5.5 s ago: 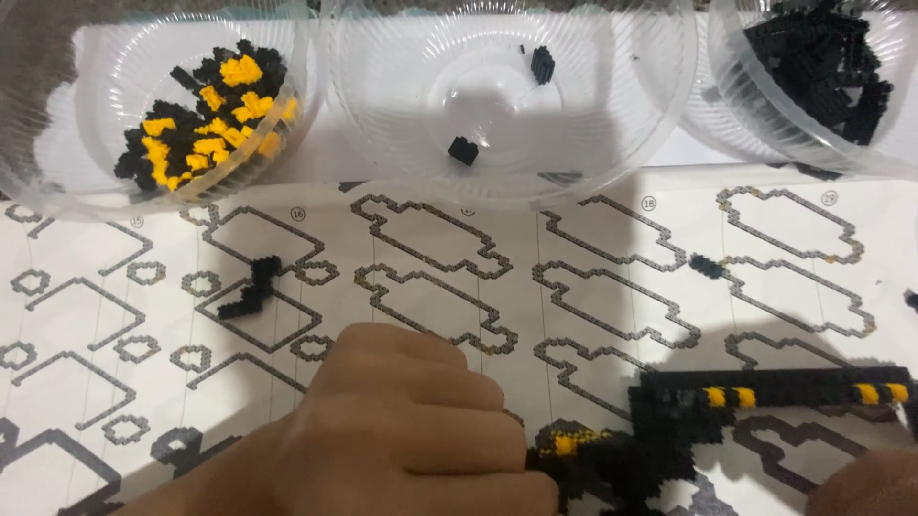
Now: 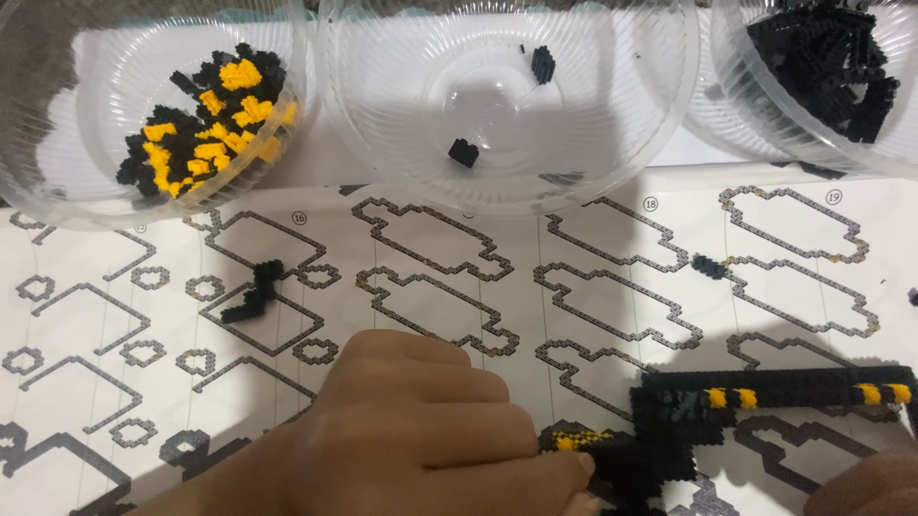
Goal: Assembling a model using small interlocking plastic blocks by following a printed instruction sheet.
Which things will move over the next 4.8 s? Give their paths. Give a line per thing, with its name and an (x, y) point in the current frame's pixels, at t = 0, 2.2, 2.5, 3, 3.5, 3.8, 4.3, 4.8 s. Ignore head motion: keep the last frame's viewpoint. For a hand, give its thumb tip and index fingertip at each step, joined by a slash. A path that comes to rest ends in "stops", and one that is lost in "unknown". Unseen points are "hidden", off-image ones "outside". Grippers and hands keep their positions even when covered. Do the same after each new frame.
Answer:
black and yellow block frame model: (760, 409) (801, 438) (797, 439) (691, 475) (698, 511) outside stops
small white plastic hammer: hidden outside (732, 509) (777, 456) outside outside outside outside
left hand: (611, 495)/(566, 470) outside/(639, 432) outside/(630, 457) outside/(648, 472) outside/(630, 505) outside/(595, 496) outside/(583, 487) outside/(589, 465)

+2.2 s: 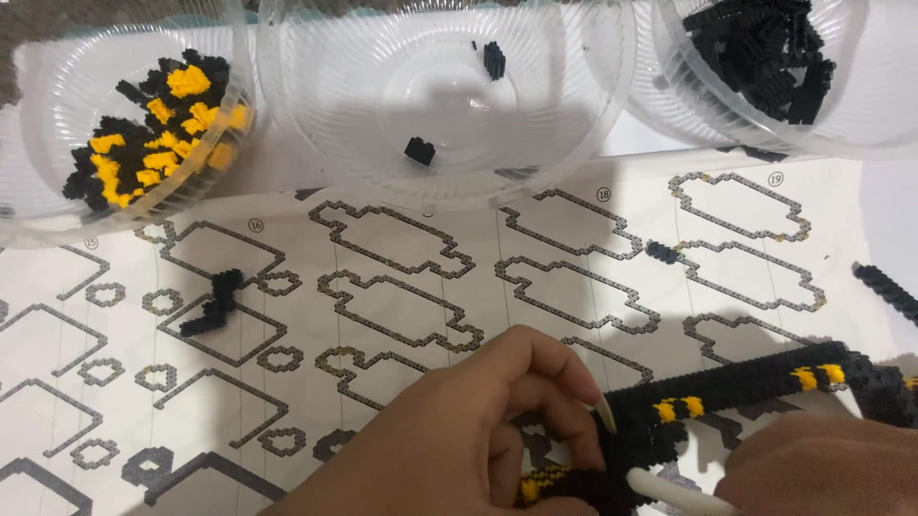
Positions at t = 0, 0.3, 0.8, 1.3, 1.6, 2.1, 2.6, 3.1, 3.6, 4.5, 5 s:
black and yellow block frame model: (739, 401) (735, 403) (648, 446) (646, 478) (917, 419) outside outside outside outside outside outside
small white plastic hammer: (681, 494) (705, 481) (730, 423) (745, 479) (740, 475) (731, 477) (758, 499) (754, 500) (743, 490) (750, 495) (730, 487)
left hand: outside/(598, 409) outside/(590, 433) outside/(605, 446) outside/(587, 478) (567, 513)/(555, 473) (555, 505)/(545, 465) (549, 513)/(553, 445) (572, 492)/(574, 463) (560, 481)/(577, 448) outside/(582, 465) outside/(571, 494)
right hand: outside/(786, 509) (726, 492)/(756, 513) (619, 437)/(656, 462) outside/(682, 471) outside/(676, 465) outside/(671, 487) outside/(705, 515) outside/(708, 513) (693, 507)/(695, 500) (704, 514)/(715, 508) (688, 509)/(689, 505)

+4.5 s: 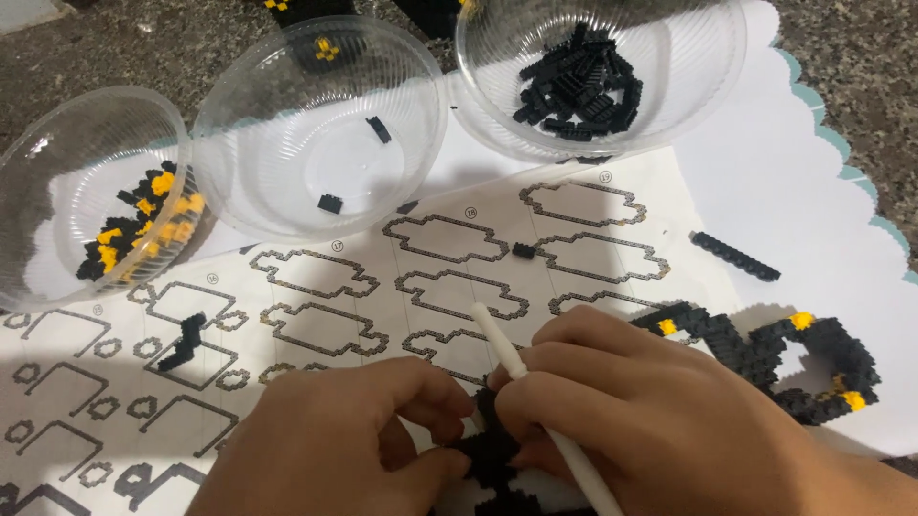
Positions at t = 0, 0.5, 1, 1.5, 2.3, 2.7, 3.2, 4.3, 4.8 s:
black and yellow block frame model: (703, 337) (695, 340) (506, 458) outside (490, 431) (487, 440) (507, 432) (500, 427) (473, 409)
small white plastic hammer: (552, 419) (547, 419) (569, 451) outside (723, 457) (723, 508) (755, 487) outside (579, 381)
left hand: (446, 473)/(460, 429) (443, 472)/(447, 452) outside/(445, 471) outside outside outside outside outside (353, 382)/(351, 355)
right hand: (513, 437)/(528, 434) (511, 439)/(521, 440) outside/(515, 476) outside/(577, 329) (553, 462)/(624, 487) (550, 502)/(550, 504) (589, 486)/(568, 418) (528, 435)/(587, 487) (482, 403)/(540, 355)

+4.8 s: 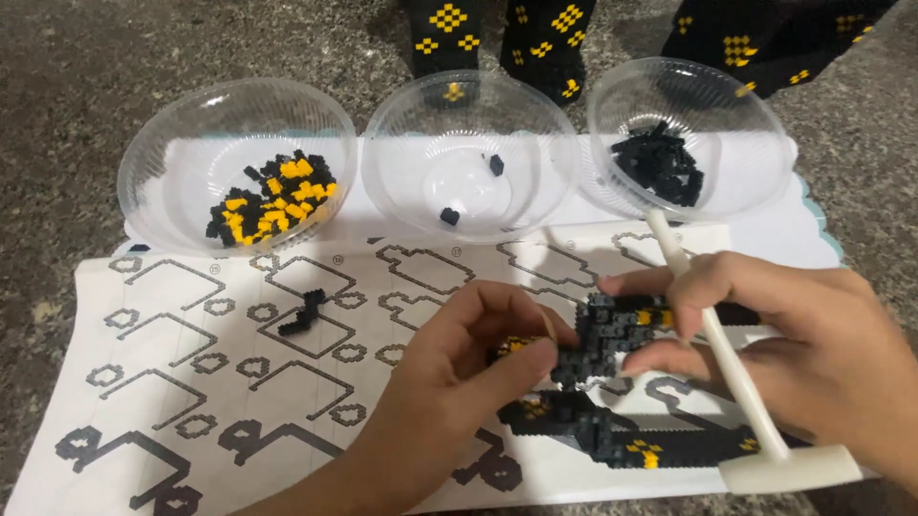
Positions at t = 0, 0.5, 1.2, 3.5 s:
black and yellow block frame model: (645, 380) (626, 387) (608, 356) (612, 311)
small white plastic hammer: (732, 365) (705, 372) (689, 347) hidden
left hand: (546, 350)/(535, 331) (547, 357)/(541, 352) (551, 390)/(559, 373) (537, 369)/(564, 357)
right hand: (634, 382)/(697, 346) (622, 386)/(669, 357) (624, 379)/(679, 359) unknown

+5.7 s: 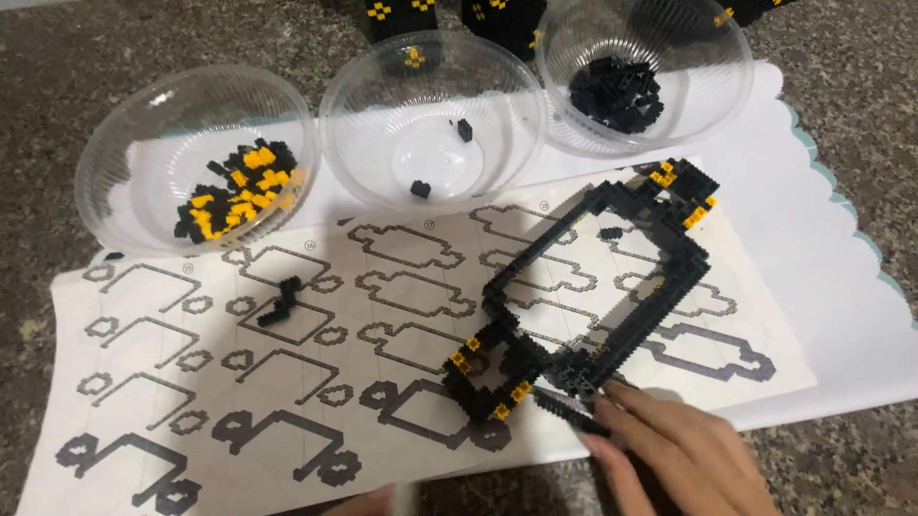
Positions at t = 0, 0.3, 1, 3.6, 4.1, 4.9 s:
small white plastic hammer: hidden (374, 495) (476, 439) hidden hidden (514, 358)
long black block strip: (571, 413) (571, 411) (564, 412) hidden hidden (722, 384)
right hand: (582, 427)/(592, 402) (607, 435)/(598, 406) (588, 436)/(583, 405) (588, 444)/(586, 422) (573, 451)/(579, 429) (762, 419)/(738, 395)

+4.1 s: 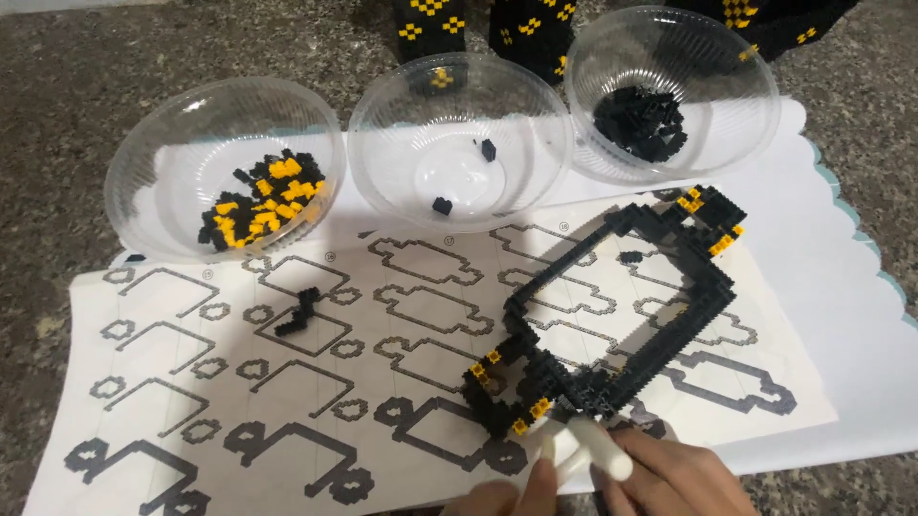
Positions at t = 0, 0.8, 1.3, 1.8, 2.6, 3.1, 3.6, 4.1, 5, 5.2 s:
black and yellow block frame model: (620, 308) (616, 309) (641, 294) (732, 312) (740, 316) (737, 312) (722, 296) (645, 266) (658, 309) (655, 307)
small white plastic hammer: hidden (525, 372) (446, 289) (461, 325) (462, 346) (461, 338) (442, 301) (471, 329) (538, 351) (525, 344)
long black block strip: hidden (733, 409) (710, 372) (715, 366) (722, 354) (722, 354) (722, 354) (729, 362) (618, 433) (619, 423)
right hand: (578, 472)/(584, 450) (772, 448)/(748, 423) (720, 394)/(710, 360) (682, 409)/(697, 351) (704, 491)/(664, 368) (713, 507)/(660, 382) (663, 441)/(647, 371) (733, 391)/(732, 361) (641, 451)/(633, 433) (634, 462)/(631, 446)

